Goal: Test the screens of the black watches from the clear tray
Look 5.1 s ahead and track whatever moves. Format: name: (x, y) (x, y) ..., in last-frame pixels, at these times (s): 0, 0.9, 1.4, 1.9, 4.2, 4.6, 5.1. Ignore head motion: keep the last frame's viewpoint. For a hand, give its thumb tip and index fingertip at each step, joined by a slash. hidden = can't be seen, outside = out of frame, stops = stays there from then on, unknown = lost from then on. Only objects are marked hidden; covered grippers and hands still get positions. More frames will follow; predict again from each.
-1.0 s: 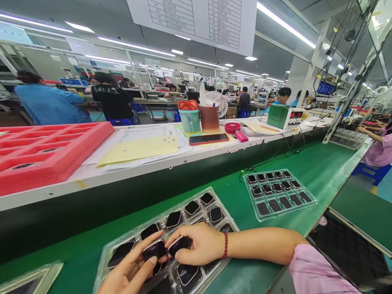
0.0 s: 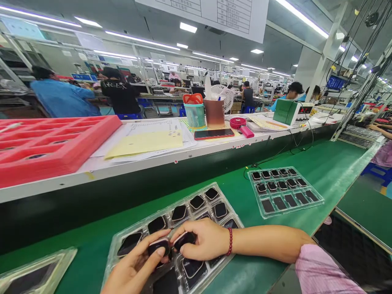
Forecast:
right hand: (182, 250)/(168, 242) (176, 256)/(169, 241) (177, 255)/(170, 241) (179, 256)/(170, 242) (178, 254)/(170, 241) (180, 254)/(168, 246) (181, 254)/(170, 248)

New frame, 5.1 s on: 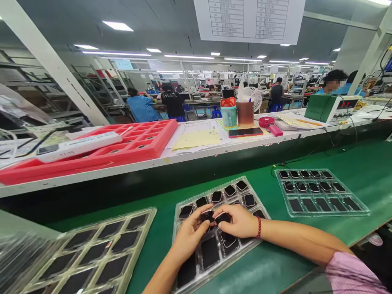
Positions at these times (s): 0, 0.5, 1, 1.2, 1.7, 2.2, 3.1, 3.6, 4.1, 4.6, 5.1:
black smartwatch: (223, 219) (224, 215) (222, 217) (223, 215) (222, 217) (223, 217) (220, 209) (218, 213) (217, 215) (216, 215) (220, 209)
left hand: (212, 218)/(213, 205) (206, 230)/(211, 204) (209, 227)/(211, 204) (210, 226)/(211, 205) (211, 221)/(211, 208) (210, 224)/(212, 205) (208, 216)/(209, 199) (212, 222)/(212, 203) (212, 223)/(211, 205) (213, 225)/(212, 206) (206, 216)/(209, 204)
right hand: (220, 225)/(213, 218) (227, 223)/(214, 214) (226, 224)/(214, 213) (226, 224)/(214, 213) (225, 224)/(213, 215) (223, 225)/(213, 213) (222, 212)/(216, 198) (215, 222)/(214, 210) (216, 222)/(213, 210) (216, 222)/(213, 211) (219, 212)/(217, 201)

